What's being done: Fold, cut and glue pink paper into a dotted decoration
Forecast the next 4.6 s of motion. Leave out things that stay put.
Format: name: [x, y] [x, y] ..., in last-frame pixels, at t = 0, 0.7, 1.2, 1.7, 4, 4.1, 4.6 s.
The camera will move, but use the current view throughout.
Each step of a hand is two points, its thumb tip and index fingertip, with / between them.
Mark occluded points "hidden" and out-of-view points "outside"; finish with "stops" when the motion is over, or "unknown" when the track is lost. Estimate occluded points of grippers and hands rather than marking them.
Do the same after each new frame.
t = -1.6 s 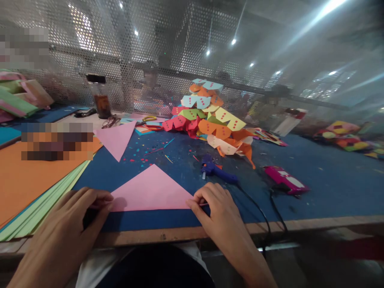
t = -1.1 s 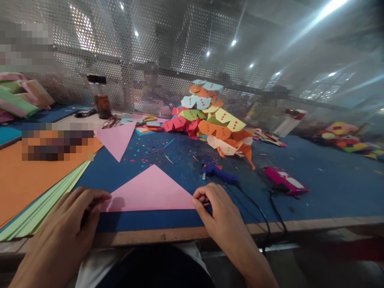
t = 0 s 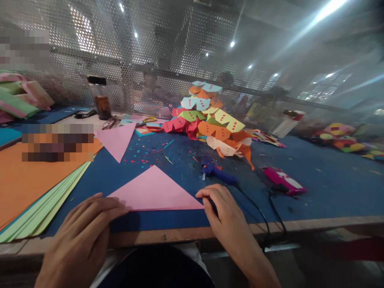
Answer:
left hand: [109, 220]/[126, 212] [147, 237]/[151, 206] stops
right hand: [208, 198]/[198, 198] [208, 197]/[199, 198] [212, 197]/[201, 195] [166, 218]/[156, 208] [193, 205]/[191, 210] [192, 204]/[191, 210] [194, 200]/[192, 207]

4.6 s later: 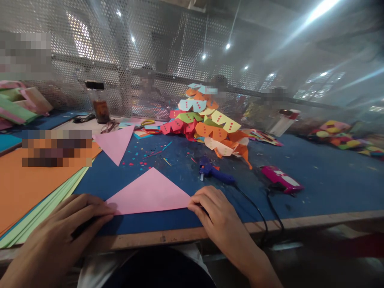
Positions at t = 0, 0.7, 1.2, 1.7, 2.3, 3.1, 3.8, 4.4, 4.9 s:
left hand: [102, 216]/[113, 208] [120, 216]/[127, 208] [123, 211]/[123, 209] [123, 213]/[124, 209] [120, 209]/[122, 203] [114, 209]/[119, 203] unknown
right hand: [192, 201]/[191, 207] [193, 203]/[193, 211] [182, 208]/[181, 210] [183, 206]/[183, 210] [184, 202]/[185, 203] [192, 199]/[188, 202] [198, 199]/[189, 200] stops

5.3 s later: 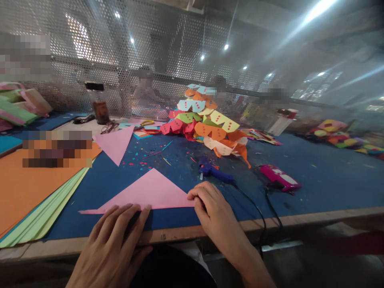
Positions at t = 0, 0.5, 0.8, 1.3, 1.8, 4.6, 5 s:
left hand: [147, 239]/[148, 207] [154, 238]/[152, 208] [156, 234]/[158, 207] [159, 232]/[165, 206] [159, 232]/[165, 206] unknown
right hand: [200, 197]/[189, 200] [201, 197]/[190, 201] [200, 197]/[190, 200] [203, 197]/[191, 200] [212, 201]/[196, 198] [211, 209]/[195, 206] [209, 207]/[195, 206]

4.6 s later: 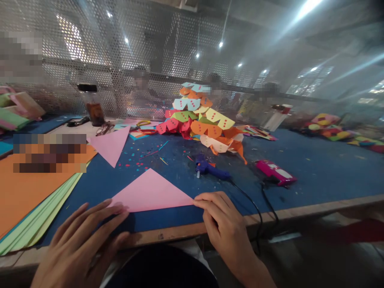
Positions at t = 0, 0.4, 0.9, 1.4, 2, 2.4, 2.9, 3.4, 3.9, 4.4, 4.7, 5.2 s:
right hand: [208, 206]/[192, 204] [206, 204]/[192, 204] [187, 201]/[187, 203] [187, 197]/[187, 203] [187, 199]/[188, 204] [188, 202]/[189, 206] [188, 202]/[190, 207] [187, 201]/[190, 205] [187, 200]/[190, 204] stops

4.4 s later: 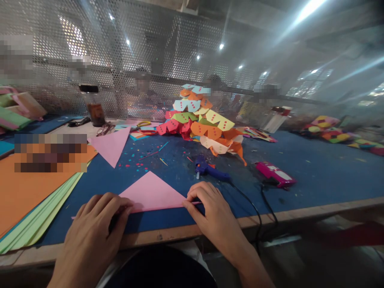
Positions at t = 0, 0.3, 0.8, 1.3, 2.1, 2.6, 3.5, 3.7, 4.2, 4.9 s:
left hand: [130, 208]/[132, 205] [129, 209]/[133, 204] [127, 212]/[137, 205] [124, 226]/[133, 209] [137, 246]/[134, 209] [139, 247]/[138, 208] [146, 243]/[144, 208] [152, 243]/[146, 207] [148, 239]/[149, 206] [149, 240]/[148, 207]

